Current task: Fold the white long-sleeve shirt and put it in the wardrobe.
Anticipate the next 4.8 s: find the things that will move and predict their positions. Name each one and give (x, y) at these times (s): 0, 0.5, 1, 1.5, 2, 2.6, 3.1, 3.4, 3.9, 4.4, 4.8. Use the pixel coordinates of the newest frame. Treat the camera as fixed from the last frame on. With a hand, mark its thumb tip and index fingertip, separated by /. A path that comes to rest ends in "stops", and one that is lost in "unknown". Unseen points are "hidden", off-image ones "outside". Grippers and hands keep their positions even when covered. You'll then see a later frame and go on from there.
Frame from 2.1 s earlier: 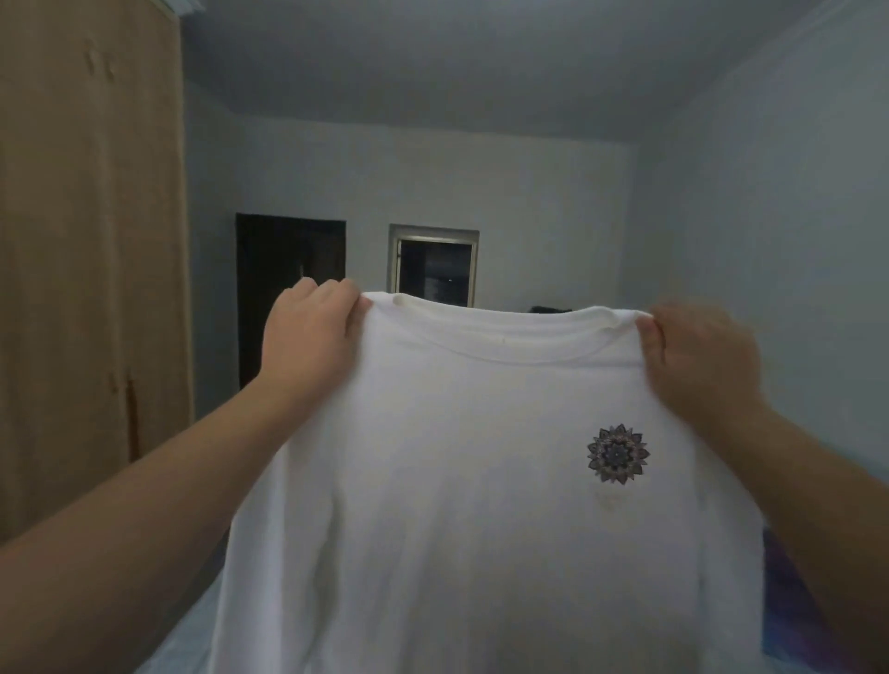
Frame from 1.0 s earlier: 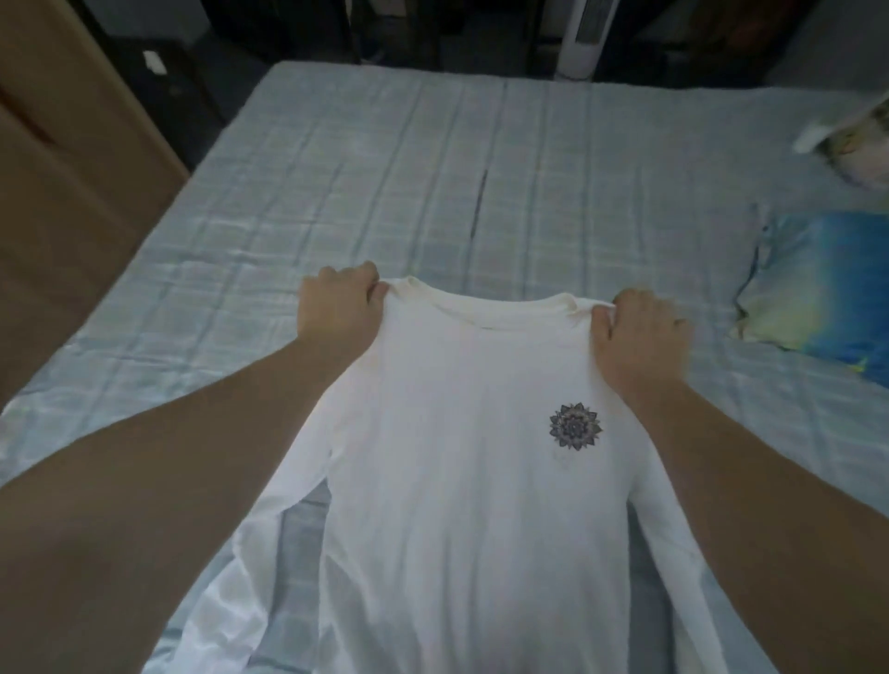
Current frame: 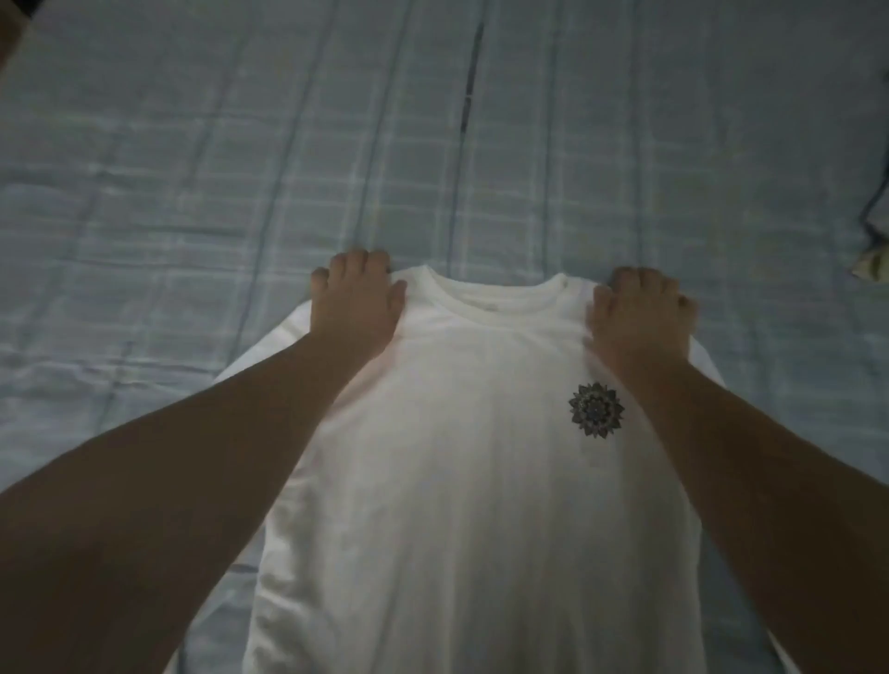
white long-sleeve shirt with mandala print: (486, 507) (477, 558) (472, 563) (471, 640) outside outside outside outside outside outside outside
left hand: (396, 285)/(376, 269) outside/(310, 607) outside outside outside outside outside outside outside outside (347, 521)/(347, 450)
right hand: (606, 292)/(625, 282) outside/(611, 647) outside outside outside outside outside outside outside outside (440, 454)/(422, 445)

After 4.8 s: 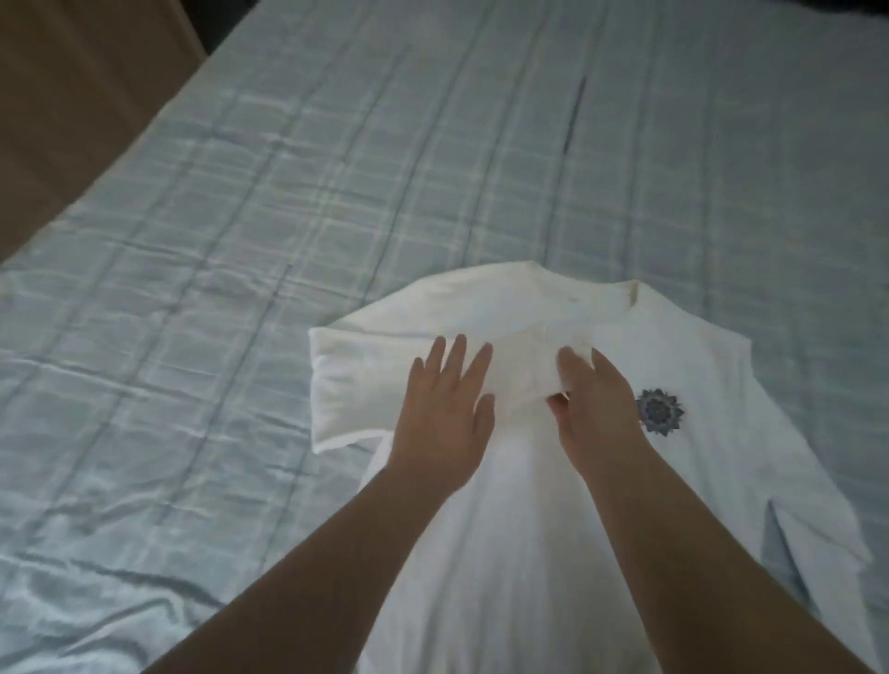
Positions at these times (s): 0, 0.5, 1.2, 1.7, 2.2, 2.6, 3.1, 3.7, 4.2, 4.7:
white long-sleeve shirt with mandala print: (569, 500) (576, 499) (562, 492) (562, 492) (647, 546) (762, 578) outside (807, 568) outside (776, 547)
left hand: (485, 393)/(483, 348) (599, 426)/(592, 383) (611, 442)/(606, 398) (806, 604)/(815, 605) outside outside outside outside outside outside
right hand: (561, 355)/(549, 344) (708, 418)/(687, 416) (675, 454)/(676, 416) (847, 669)/(870, 659) outside outside outside outside outside outside

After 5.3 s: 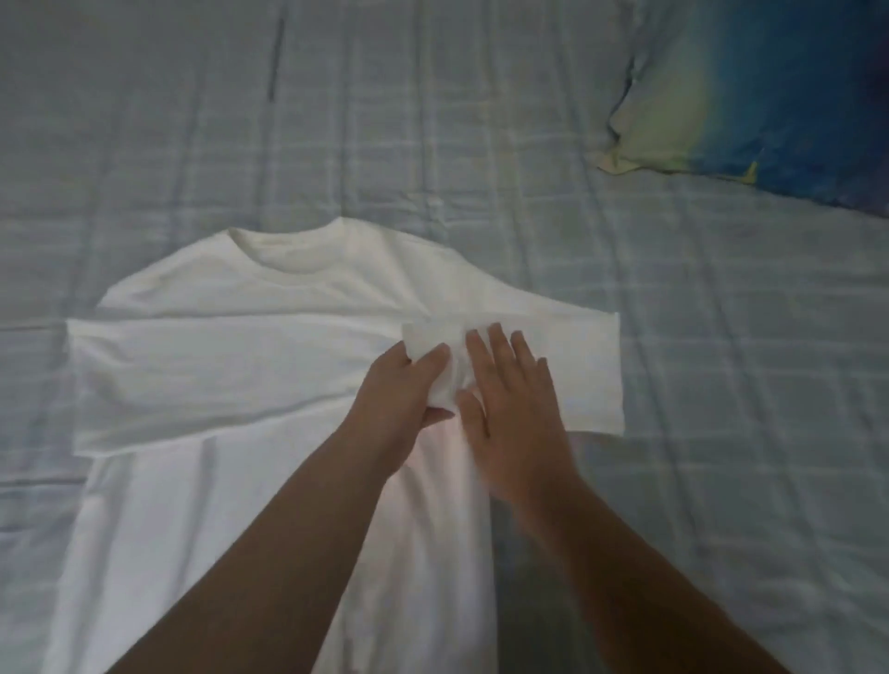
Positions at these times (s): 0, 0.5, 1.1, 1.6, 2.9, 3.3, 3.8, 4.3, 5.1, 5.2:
white long-sleeve shirt with mandala print: (285, 466) (237, 441) (237, 454) (244, 488) (184, 642) (202, 517) (270, 417) (269, 410) (283, 415) (283, 415)
left hand: (443, 351)/(454, 340) (100, 356)/(105, 352) (66, 412)/(49, 395) outside outside outside (69, 333)/(79, 329) (139, 363)/(139, 320) (156, 487)/(148, 443) (163, 484)/(157, 440)
right hand: (471, 386)/(478, 333) (124, 374)/(149, 324) (134, 411)/(159, 362) outside/(403, 624) outside (438, 453)/(447, 420) (417, 294)/(411, 283) (381, 311)/(382, 280) (421, 426)/(441, 382) (427, 432)/(445, 388)

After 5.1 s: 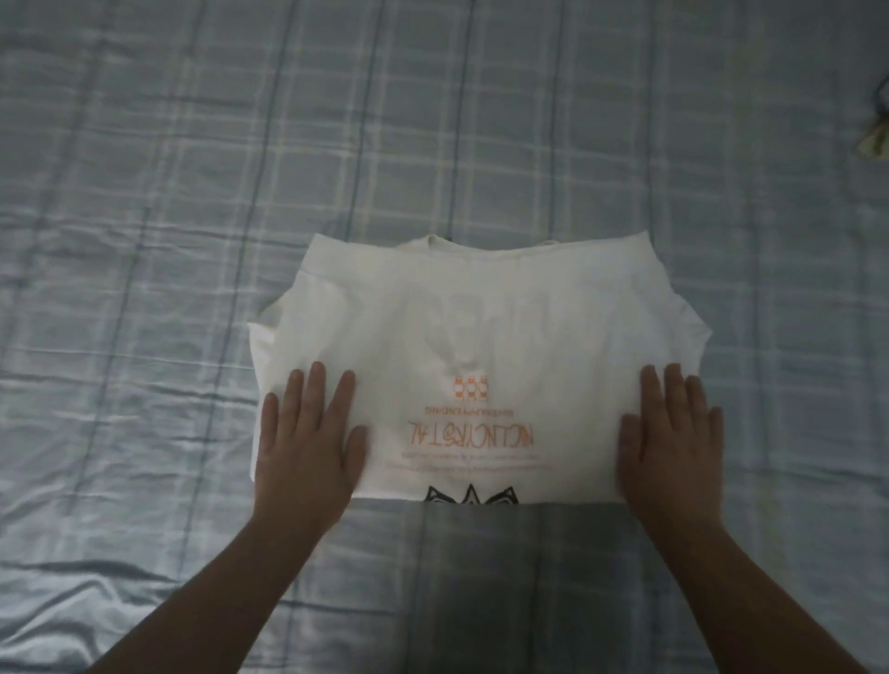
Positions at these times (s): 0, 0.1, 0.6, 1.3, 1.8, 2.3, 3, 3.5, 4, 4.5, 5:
white long-sleeve shirt with mandala print: (479, 375) (479, 375) (481, 371) (489, 371) (376, 369) (344, 375) (362, 367) (355, 371) (362, 365) (361, 489) (352, 421)
left hand: (357, 428)/(342, 380) (361, 425)/(347, 378) (603, 360)/(591, 344) (683, 329)/(665, 293) (367, 291)/(413, 248) (244, 335)/(265, 286) (336, 425)/(337, 369) (278, 514)/(306, 396) (278, 470)/(321, 419) (246, 619)/(298, 551) (234, 379)/(276, 376)
right hand: (633, 417)/(654, 373) (634, 423)/(654, 379) (682, 456)/(709, 433) (678, 445)/(669, 447) (369, 449)/(410, 388) (202, 462)/(272, 407) (388, 421)/(408, 368) (456, 487)/(423, 405) (474, 454)/(411, 410) (474, 622)/(420, 540) (469, 407)/(445, 400)

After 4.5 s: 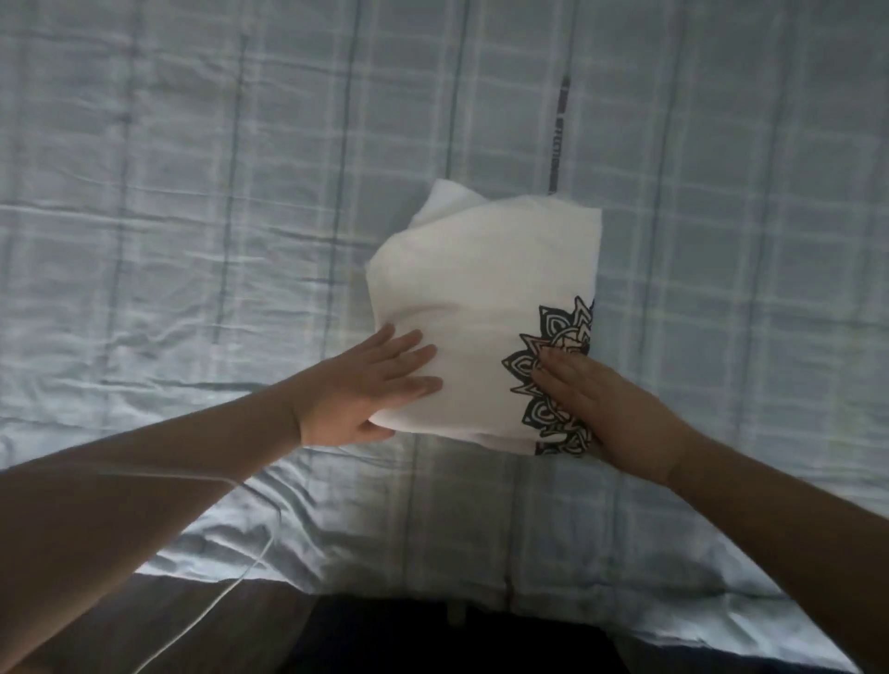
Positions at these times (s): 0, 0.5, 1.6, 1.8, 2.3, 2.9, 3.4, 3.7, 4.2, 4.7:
white long-sleeve shirt with mandala print: (486, 322) (501, 245) (491, 236) (491, 236) (495, 241) (556, 265) hidden hidden hidden hidden
left hand: (391, 424)/(432, 372) (411, 187)/(420, 204) (446, 231)/(430, 178) (431, 229)/(417, 183) (404, 193)/(364, 240) (445, 212)/(441, 241) unknown
right hand: (583, 434)/(541, 366) (609, 237)/(586, 230) (541, 234)/(554, 186) (544, 244)/(557, 195) (602, 207)/(628, 219) (700, 197)/(636, 231) unknown

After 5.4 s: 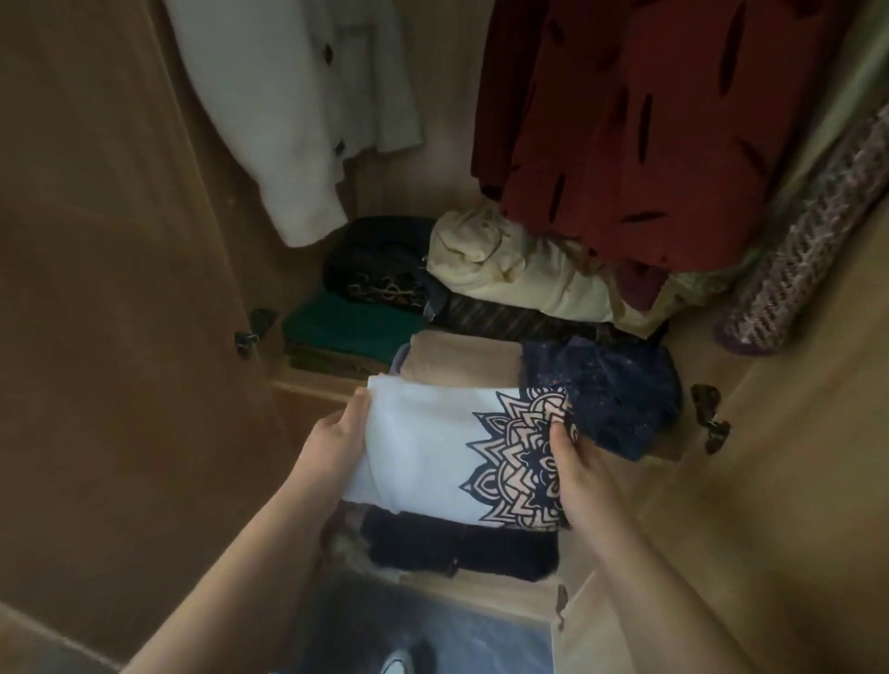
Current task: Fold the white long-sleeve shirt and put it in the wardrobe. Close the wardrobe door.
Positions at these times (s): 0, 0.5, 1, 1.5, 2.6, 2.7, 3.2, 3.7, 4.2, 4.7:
white long-sleeve shirt with mandala print: (461, 453) (465, 313) (465, 348) stops
light wooden wardrobe door: (792, 486) (792, 486) (792, 486) (792, 486) (792, 486) (792, 486) outside (701, 377) (678, 323) (634, 314)
left hand: (363, 381)/(373, 412) (421, 271)/(415, 288) (427, 313)/(403, 312) (466, 338)/(468, 321) outside outside outside/(781, 663) (475, 528)/(484, 484) (432, 385)/(435, 373) (407, 405)/(410, 376)
right hand: (556, 420)/(547, 423) (531, 295)/(534, 319) (520, 326)/(538, 347) (475, 340)/(485, 329) outside outside outside (513, 609)/(561, 520) (442, 436)/(477, 376) (451, 429)/(463, 370)

